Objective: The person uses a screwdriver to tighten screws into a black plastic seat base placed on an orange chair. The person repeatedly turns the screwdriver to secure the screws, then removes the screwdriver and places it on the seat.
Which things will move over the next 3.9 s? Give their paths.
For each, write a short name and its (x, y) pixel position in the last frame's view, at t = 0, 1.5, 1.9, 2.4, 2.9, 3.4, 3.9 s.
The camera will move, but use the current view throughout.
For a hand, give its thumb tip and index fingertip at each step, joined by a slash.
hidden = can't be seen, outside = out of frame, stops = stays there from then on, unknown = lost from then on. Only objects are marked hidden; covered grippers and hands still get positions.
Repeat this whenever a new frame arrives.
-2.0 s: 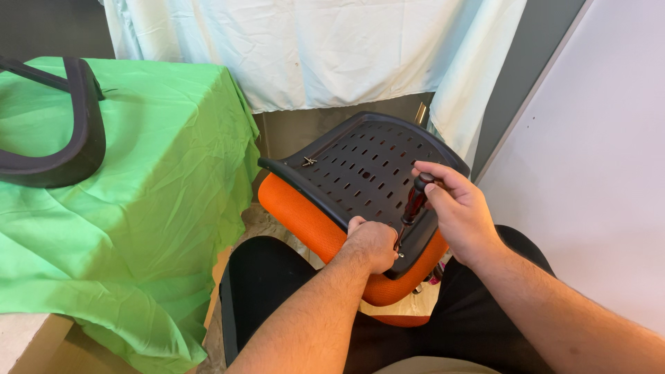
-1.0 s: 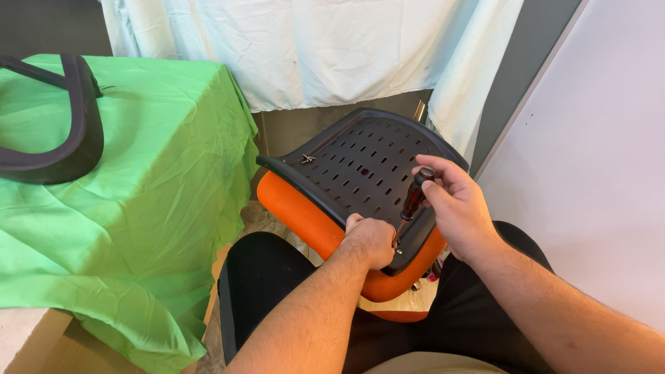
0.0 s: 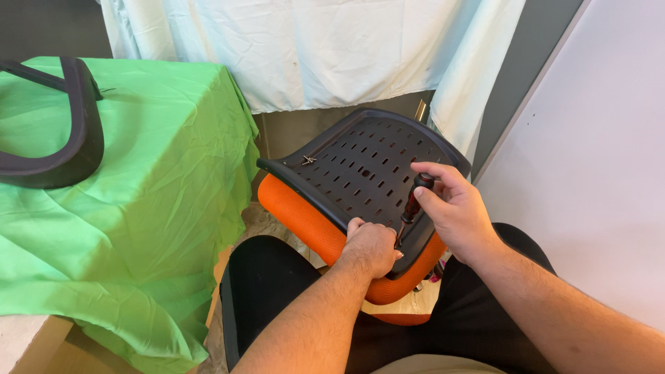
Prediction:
red and black screwdriver: (412, 208) (440, 199) (429, 210) (430, 215) stops
left hand: (400, 254)/(386, 252) (385, 227)/(386, 230) (381, 230)/(384, 232) (396, 234)/(407, 234) (409, 233)/(415, 228) (406, 231)/(419, 221) (410, 230)/(419, 224)
right hand: (418, 190)/(412, 169) (457, 188)/(464, 176) (441, 197)/(443, 186) (440, 202)/(443, 187) (440, 208)/(443, 192) stops

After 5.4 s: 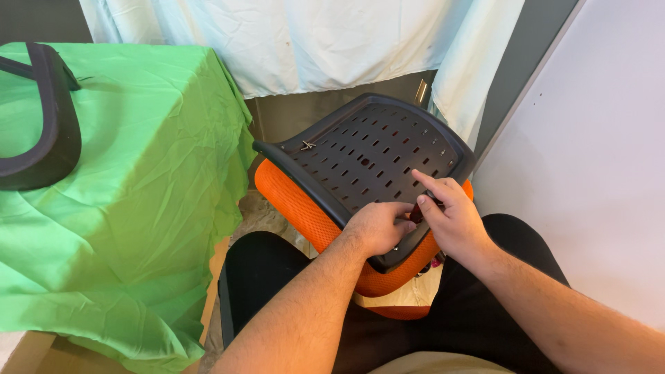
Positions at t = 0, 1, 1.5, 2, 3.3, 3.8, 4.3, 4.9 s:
right hand: (424, 201)/(416, 177) (432, 185)/(424, 175) (426, 187)/(417, 178) (424, 191)/(413, 184) (423, 191)/(414, 178) (426, 195)/(415, 185) (426, 192)/(418, 180) (426, 187)/(415, 177)

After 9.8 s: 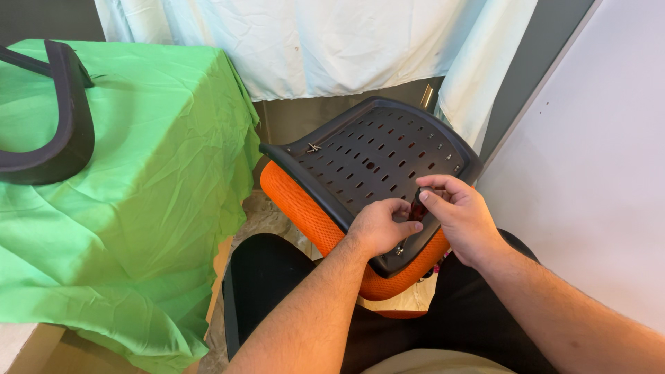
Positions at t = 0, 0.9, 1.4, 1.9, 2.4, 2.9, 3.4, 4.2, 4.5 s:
right hand: (423, 192)/(416, 183) (431, 190)/(420, 180) (429, 193)/(418, 180) (426, 190)/(417, 183) (424, 193)/(417, 185) (431, 186)/(416, 183) (433, 190)/(421, 176) (435, 187)/(427, 172) (431, 188)/(420, 177)

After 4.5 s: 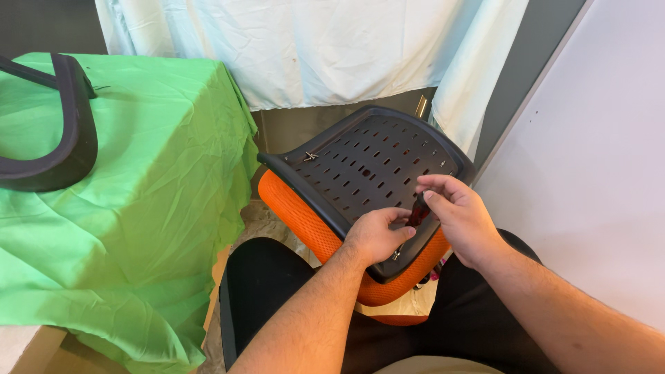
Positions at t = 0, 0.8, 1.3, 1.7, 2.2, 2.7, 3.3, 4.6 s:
left hand: (415, 231)/(412, 215) (416, 229)/(408, 221) (414, 225)/(408, 214) (412, 228)/(406, 217) (412, 225)/(407, 218) (410, 233)/(405, 219) (411, 235)/(401, 224) (413, 232)/(406, 221)
right hand: (428, 192)/(417, 182) (420, 194)/(411, 186) (423, 190)/(411, 183) (420, 194)/(412, 184) (427, 195)/(411, 183) (424, 197)/(416, 186) (415, 198)/(407, 189) (422, 195)/(408, 181)

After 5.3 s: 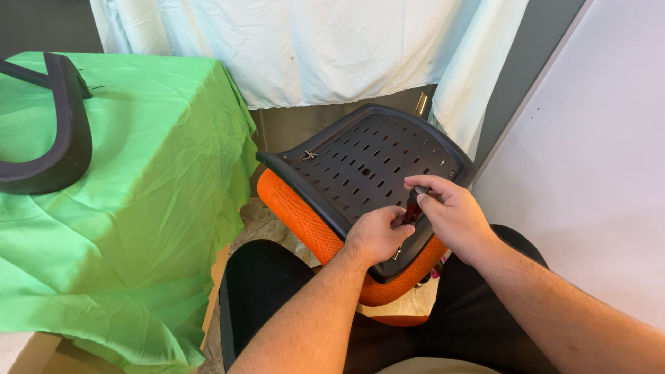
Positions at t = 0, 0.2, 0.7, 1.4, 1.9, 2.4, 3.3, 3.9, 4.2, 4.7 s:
red and black screwdriver: (412, 212) (413, 213) (416, 212) (409, 206) (407, 203) (380, 201) (368, 203) (365, 201) (367, 203) (340, 206)
left hand: (414, 230)/(403, 216) (414, 232)/(404, 221) (416, 229)/(407, 209) (416, 225)/(406, 219) (416, 221)/(408, 214) (400, 213)/(390, 208) (391, 213)/(382, 210) (388, 209)/(379, 208) (387, 209)/(379, 206) (354, 203)/(355, 203)
right hand: (418, 195)/(404, 183) (420, 201)/(414, 185) (423, 201)/(420, 175) (397, 251)/(399, 242) (406, 247)/(410, 244) (400, 247)/(398, 240) (401, 243)/(398, 234) (409, 236)/(404, 230) (412, 221)/(404, 221) (408, 241)/(400, 237)

